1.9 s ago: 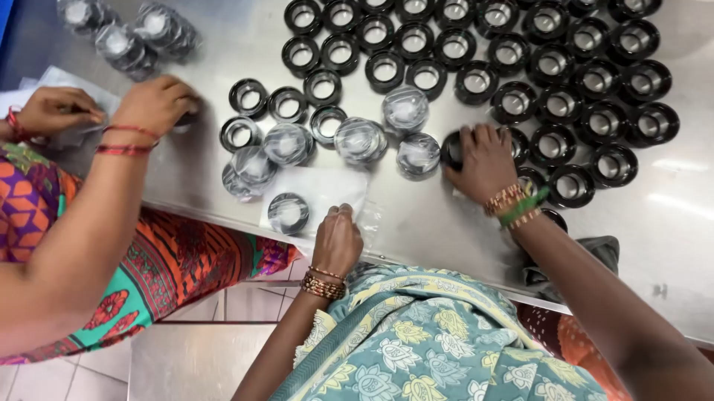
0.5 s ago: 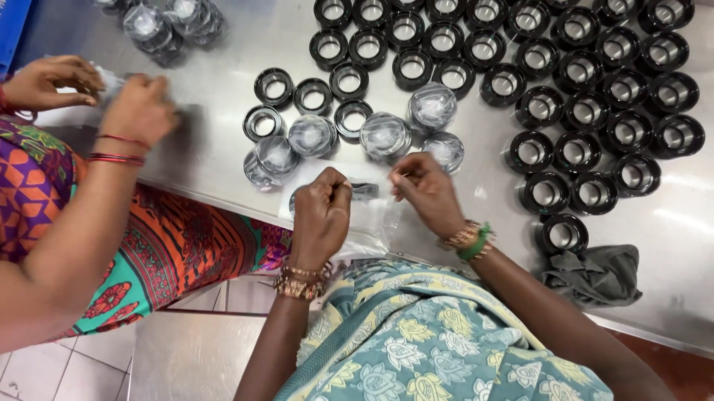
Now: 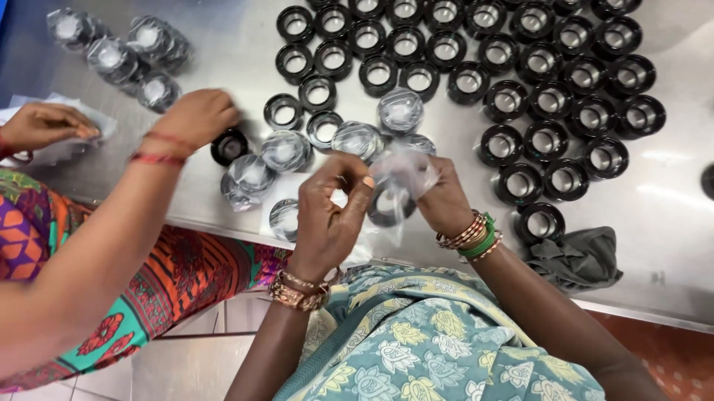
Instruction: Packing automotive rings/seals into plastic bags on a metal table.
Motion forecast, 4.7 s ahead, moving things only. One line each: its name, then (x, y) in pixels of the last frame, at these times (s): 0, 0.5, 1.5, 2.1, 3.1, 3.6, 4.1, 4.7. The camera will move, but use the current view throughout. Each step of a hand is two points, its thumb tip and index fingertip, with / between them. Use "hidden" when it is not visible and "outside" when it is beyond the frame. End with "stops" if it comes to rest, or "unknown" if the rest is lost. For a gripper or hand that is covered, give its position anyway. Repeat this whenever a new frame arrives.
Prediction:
black ring seal: (390, 203) (417, 183) (414, 150) (414, 150) (414, 150) hidden hidden hidden
black ring seal: (501, 145) (501, 145) (425, 199) (406, 190) (347, 191) (399, 190) (418, 148) (410, 154)
black ring seal: (469, 82) (469, 82) (469, 82) (469, 82) (469, 82) (469, 82) (469, 82) (450, 79)
clear plastic bag: (399, 180) (416, 181) (414, 150) (414, 150) (414, 150) hidden hidden hidden
clear plastic bag: hidden hidden (349, 219) (356, 221) (365, 183) (406, 166) (418, 148) (410, 154)
left hand: (375, 183)/(378, 186) (428, 179)/(425, 180) (344, 211)/(346, 211) (359, 204)/(350, 211) (344, 171)/(337, 195) (390, 187)/(393, 168) (422, 169)/(418, 149) (371, 198)/(353, 164)
right hand: (396, 174)/(386, 173) (413, 200)/(408, 192) (418, 222)/(424, 175) (410, 205)/(410, 177) (409, 172)/(425, 138) (407, 164)/(400, 170) (422, 192)/(415, 163) (433, 102)/(448, 58)

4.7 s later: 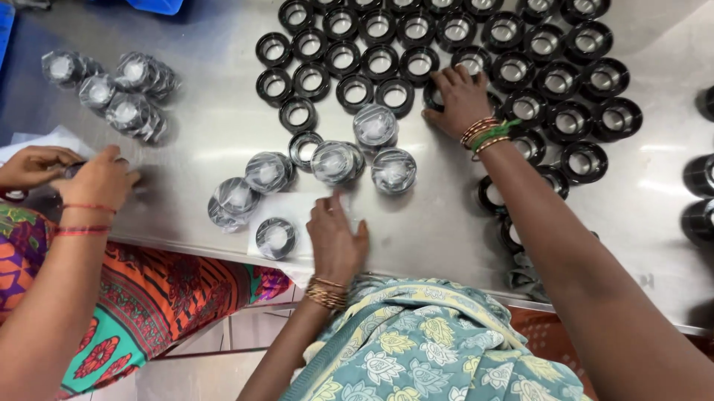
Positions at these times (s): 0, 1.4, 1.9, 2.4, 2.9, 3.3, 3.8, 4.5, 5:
black ring seal: (440, 95) (326, 228) (320, 239) (369, 244) (365, 229) (367, 222) stops
black ring seal: (495, 193) (495, 193) (495, 193) (495, 193) (495, 193) (498, 207) (444, 231) (355, 220) (357, 213)
left hand: (365, 219)/(344, 186) (325, 212)/(324, 227) (334, 217)/(335, 236) (372, 213)/(382, 213) (370, 221)/(382, 205) (344, 254)/(316, 224) (336, 238)/(339, 243) (345, 226)/(341, 227) (343, 226)/(344, 225)
right hand: (424, 117)/(437, 72) (345, 210)/(350, 205) (360, 239)/(361, 175) (401, 220)/(379, 202) (420, 194)/(412, 180) (475, 204)/(483, 152) (436, 256)/(439, 206) (368, 206)/(353, 202) (376, 197)/(359, 197)

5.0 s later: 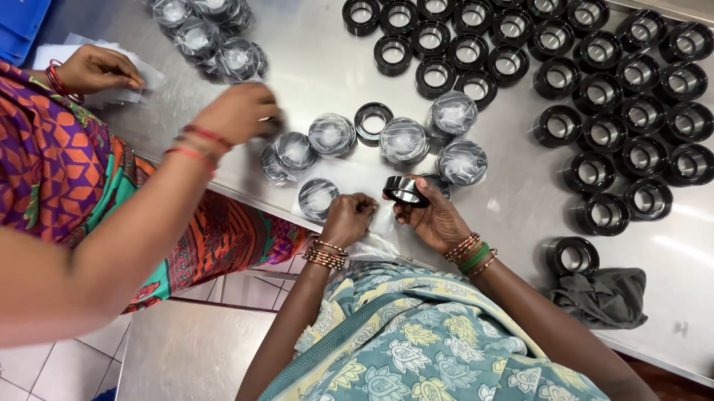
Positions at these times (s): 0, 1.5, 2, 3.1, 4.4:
black ring seal: (405, 192) (353, 172) (373, 190) (387, 189) (420, 216)
left hand: (375, 208)/(375, 207) (307, 170)/(311, 185) (329, 186)/(328, 199) (368, 185)/(365, 205) (422, 222)/(416, 213)
right hand: (423, 182)/(402, 180) (358, 182)/(365, 162) (364, 214)/(374, 167) (440, 183)/(441, 176) (416, 236)/(404, 220)

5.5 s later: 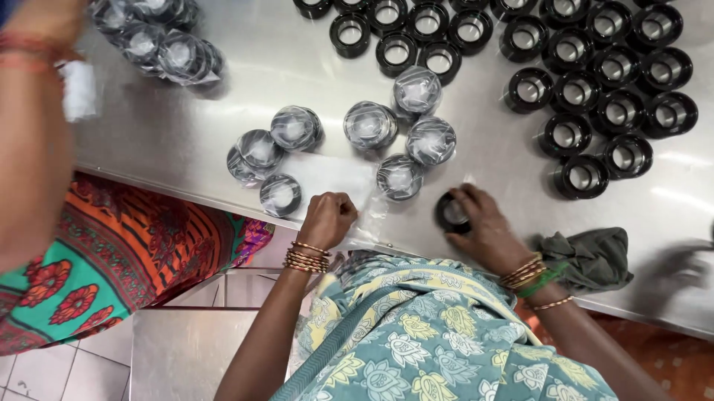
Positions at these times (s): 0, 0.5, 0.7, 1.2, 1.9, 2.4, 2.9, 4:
black ring seal: (455, 212) (426, 214) (371, 203) (360, 178) (341, 176) (347, 178) (351, 186) (362, 171)
left hand: (353, 212)/(352, 214) (364, 194)/(339, 216) (359, 192)/(356, 201) (346, 170)/(342, 185) (313, 174)/(315, 191) (332, 171)/(336, 189) (336, 178)/(345, 192) (348, 172)/(356, 185)
right hand: (448, 239)/(456, 190) (430, 224)/(417, 203) (390, 192)/(371, 192) (352, 180)/(368, 174) (343, 173)/(364, 159) (366, 173)/(372, 164) (370, 176)/(374, 171) (368, 200)/(378, 127)

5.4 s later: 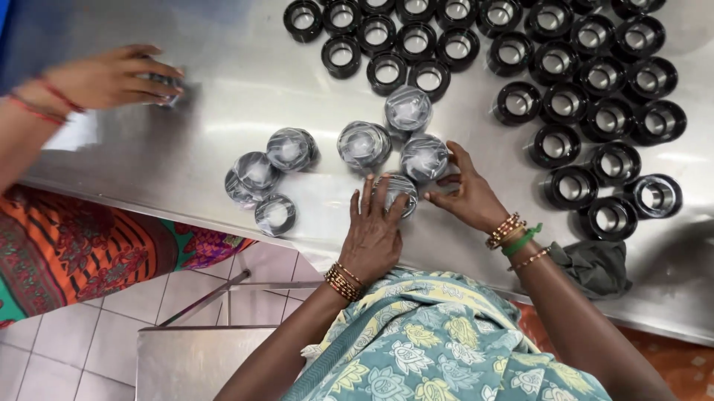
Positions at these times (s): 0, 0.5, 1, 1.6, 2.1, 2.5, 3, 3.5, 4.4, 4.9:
black ring seal: (424, 157) (411, 160) (403, 150) (366, 140) (311, 101) (280, 91) (283, 85) (286, 65) outside outside
black ring seal: (396, 196) (372, 190) (367, 171) (344, 148) (306, 110) (277, 88) (263, 90) (274, 64) outside outside
stack of bagged rings: (407, 109) (407, 109) (373, 100) (321, 99) (263, 84) (235, 91) (241, 90) (245, 76) outside outside
stack of bagged rings: (364, 145) (350, 147) (345, 143) (314, 142) (278, 123) (250, 112) (246, 108) (262, 95) outside outside
left hand: (394, 235)/(404, 192) (397, 222)/(372, 158) (393, 214)/(371, 158) (384, 210)/(349, 163) (363, 176)/(320, 132) (346, 151)/(295, 115) (333, 154)/(283, 118) (312, 140)/(256, 85) (236, 58)/outside (209, 110)/(151, 89)
right hand: (424, 200)/(449, 142) (414, 191)/(423, 123) (413, 183)/(403, 108) (378, 167)/(353, 98) (334, 127)/(287, 72) (303, 113)/(260, 62) (352, 163)/(339, 101) (327, 138)/(332, 59) (253, 46)/outside (306, 105)/(294, 54)

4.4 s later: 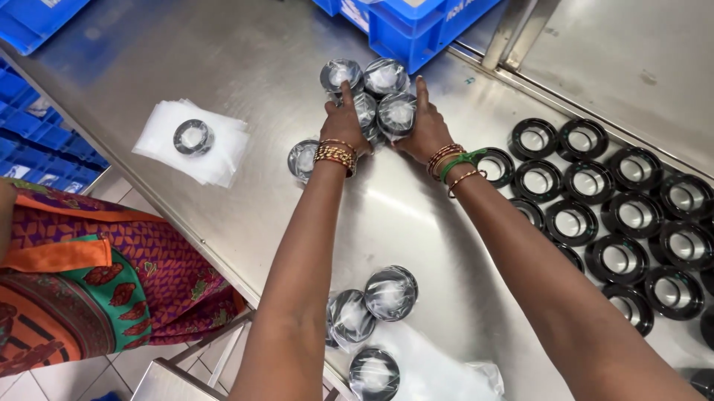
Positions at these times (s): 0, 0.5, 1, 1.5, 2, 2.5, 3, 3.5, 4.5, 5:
black ring seal: (385, 77) (355, 89) (355, 89) (355, 89) (355, 89) hidden hidden hidden hidden hidden
black ring seal: (398, 114) (376, 109) stops
black ring seal: (566, 261) (566, 261) (566, 261) (566, 261) (566, 261) (522, 262) outside outside (409, 394) outside
stack of bagged rings: (341, 77) (313, 86) (313, 86) (313, 86) (313, 86) hidden hidden hidden hidden hidden
stack of bagged rings: (358, 111) (330, 116) (330, 116) (330, 116) (330, 116) hidden hidden hidden hidden hidden
stack of bagged rings: (390, 293) (390, 293) (369, 294) (390, 170) (395, 115) stops
stack of bagged rings: (350, 316) (350, 316) (344, 295) (354, 187) (356, 130) stops
clear plastic bag: hidden hidden hidden hidden hidden (407, 334) (398, 335) (402, 343) (390, 344) (427, 353)
left hand: (370, 155)/(339, 78) (324, 212)/(281, 172) (353, 323)/(323, 258) (366, 211)/(331, 174) (371, 203)/(346, 180) (415, 371)/(413, 322) (382, 335)/(383, 335) (394, 340)/(397, 338) (383, 305)/(381, 311) (394, 351)/(398, 363)
right hand: (393, 148)/(424, 73) (422, 251)/(433, 188) (374, 298)/(372, 235) (379, 194)/(402, 144) (468, 207)/(477, 187) (480, 222)/(523, 192) (453, 356)/(485, 318) (457, 359)/(486, 320) (412, 328)/(419, 314) (431, 368)/(458, 311)

